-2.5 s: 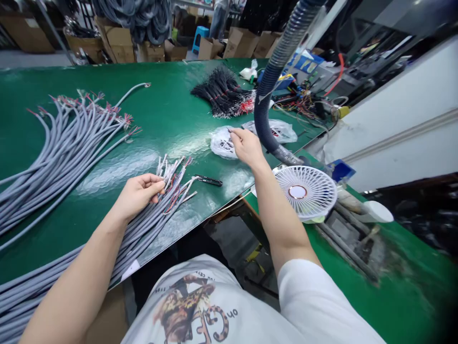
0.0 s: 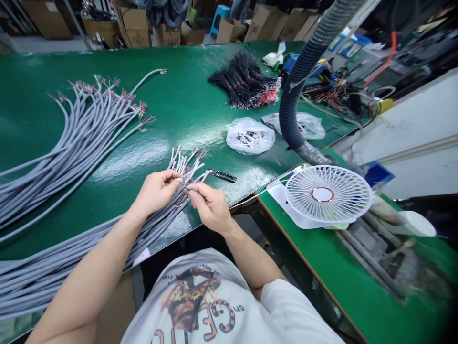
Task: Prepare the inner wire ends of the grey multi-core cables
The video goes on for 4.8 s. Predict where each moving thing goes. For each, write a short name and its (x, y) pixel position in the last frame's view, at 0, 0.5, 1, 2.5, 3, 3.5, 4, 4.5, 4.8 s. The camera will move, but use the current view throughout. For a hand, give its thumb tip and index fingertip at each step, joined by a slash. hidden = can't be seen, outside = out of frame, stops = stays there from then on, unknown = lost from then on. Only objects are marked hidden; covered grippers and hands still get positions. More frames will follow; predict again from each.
thin black needle tool: (186, 187) (196, 179) (190, 175) hidden hidden (215, 183) (207, 172) hidden hidden
left hand: (182, 181)/(184, 181) (192, 184)/(190, 185) (185, 176)/(182, 176) (191, 177)/(186, 180) (190, 179)/(186, 181) (189, 191)/(185, 186) (182, 179)/(180, 181) (183, 184)/(186, 186) (186, 188)/(187, 181)
right hand: (192, 192)/(183, 193) (199, 182)/(193, 180) (198, 185)/(185, 174) (202, 178)/(193, 163) (191, 184)/(189, 177) (201, 169)/(204, 176) (214, 174)/(202, 171) (227, 190)/(209, 181) (215, 185)/(199, 185)

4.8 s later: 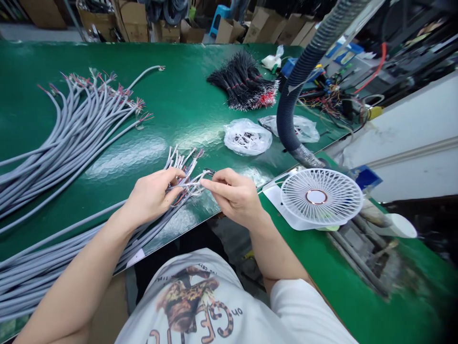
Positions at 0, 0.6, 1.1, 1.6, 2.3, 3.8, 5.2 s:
grey multi-core cable: (175, 185) (173, 189) (175, 189) (174, 187) (178, 187) (171, 177) (169, 175)
left hand: (183, 188)/(185, 181) (182, 190)/(184, 181) (182, 190)/(185, 180) (182, 189)/(180, 183) (183, 188)/(188, 189) (176, 177)/(181, 171) (178, 176)/(172, 177)
right hand: (213, 186)/(197, 185) (206, 187)/(191, 187) (203, 187)/(190, 189) (198, 188)/(187, 187) (198, 184)/(192, 184) (182, 181)/(183, 182) (186, 178)/(185, 174)

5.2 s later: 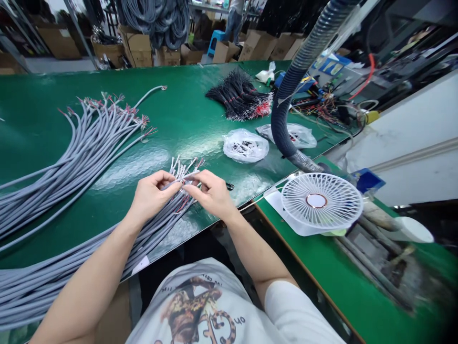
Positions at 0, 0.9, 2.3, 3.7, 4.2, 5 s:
grey multi-core cable: (172, 183) (163, 176) (167, 178) (168, 180) (168, 180) (173, 177)
thin black needle tool: hidden (187, 177) (175, 179) (178, 181) (177, 181) hidden
left hand: (180, 184)/(175, 185) (167, 173)/(164, 169) (172, 175)/(168, 174) (174, 177)/(170, 175) (173, 177)/(170, 175) (178, 179)/(177, 176)
right hand: (187, 186)/(186, 182) (195, 184)/(183, 179) (179, 186)/(169, 180) (180, 186)/(171, 186) (181, 187)/(172, 187) (188, 175)/(180, 178)

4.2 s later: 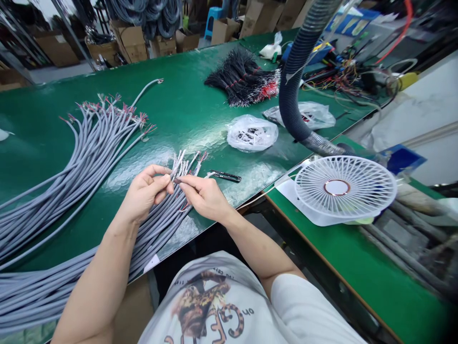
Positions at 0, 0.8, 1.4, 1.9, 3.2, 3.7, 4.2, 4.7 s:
grey multi-core cable: (167, 180) (173, 176) (175, 183) (174, 179) (178, 191) (183, 188) (182, 194) (181, 196)
thin black needle tool: (177, 180) hidden hidden hidden hidden hidden hidden (219, 200)
left hand: (172, 176)/(169, 174) (178, 177)/(177, 174) (183, 184)/(181, 186) (178, 180)/(173, 181) (180, 200)/(174, 210) (183, 201)/(193, 199) (189, 200)/(180, 215) (188, 202)/(186, 208)
right hand: (181, 185)/(172, 186) (188, 172)/(181, 176) (206, 160)/(199, 157) (176, 183)/(179, 177) (176, 163)/(179, 170) (188, 159)/(193, 166) (172, 176)/(180, 183) (191, 178)/(196, 192)

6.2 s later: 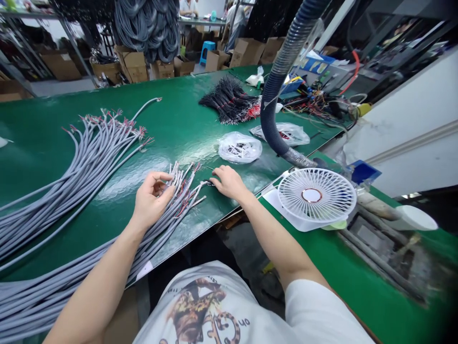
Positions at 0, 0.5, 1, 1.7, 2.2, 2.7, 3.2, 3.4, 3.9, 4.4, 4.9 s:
grey multi-core cable: (162, 189) (172, 193) (186, 203) (185, 204) (188, 205) (188, 204) (188, 204) (192, 205) (192, 206) (194, 211) (193, 205)
black snips: (213, 182) (215, 182) (217, 208) (216, 208) (223, 199) (216, 206) (215, 207) (226, 193) (223, 195) (220, 197) (217, 199)
left hand: (175, 188)/(169, 180) (180, 189)/(184, 193) (190, 198)/(194, 203) (189, 199)/(190, 209) (192, 198)/(190, 212) (191, 197)/(190, 210) (191, 198)/(189, 211) (196, 202)/(192, 216) (198, 203)/(191, 217) (200, 208)/(194, 222) (198, 205)/(194, 217)
right hand: (211, 179)/(212, 176) (216, 185)/(216, 185) (210, 203)/(206, 205) (208, 204)/(204, 206) (218, 193)/(213, 196) (209, 199)/(203, 210) (207, 201)/(202, 212) (221, 181)/(215, 192) (210, 205)/(208, 204) (213, 207)/(215, 211) (203, 206)/(204, 208)

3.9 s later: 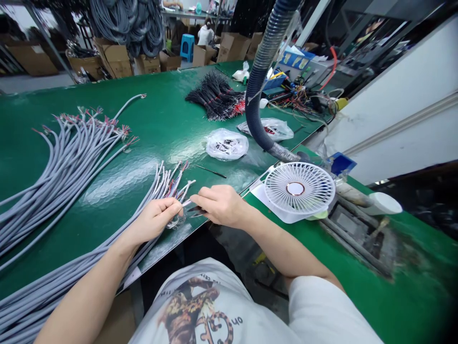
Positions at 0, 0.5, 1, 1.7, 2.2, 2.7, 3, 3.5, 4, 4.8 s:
black snips: (209, 194) (206, 196) (203, 198) (202, 210) (203, 210) (209, 198) (207, 199) (204, 200) (202, 202) (195, 188)
left hand: (183, 204)/(178, 218) (185, 209)/(181, 224) (183, 206)/(180, 219) (178, 201)/(182, 207) (178, 201)/(181, 207) (182, 205)/(184, 213) (183, 205)/(183, 216) (187, 210)/(184, 225) (181, 203)/(182, 209) (185, 213)/(187, 217)
right hand: (196, 205)/(195, 203) (199, 207)/(202, 211) (189, 206)/(190, 209) (194, 204)/(190, 212) (194, 203)/(191, 212) (202, 186)/(197, 195) (198, 202)/(192, 199) (200, 210)/(208, 218) (187, 208)/(190, 211) (183, 202)/(189, 205)

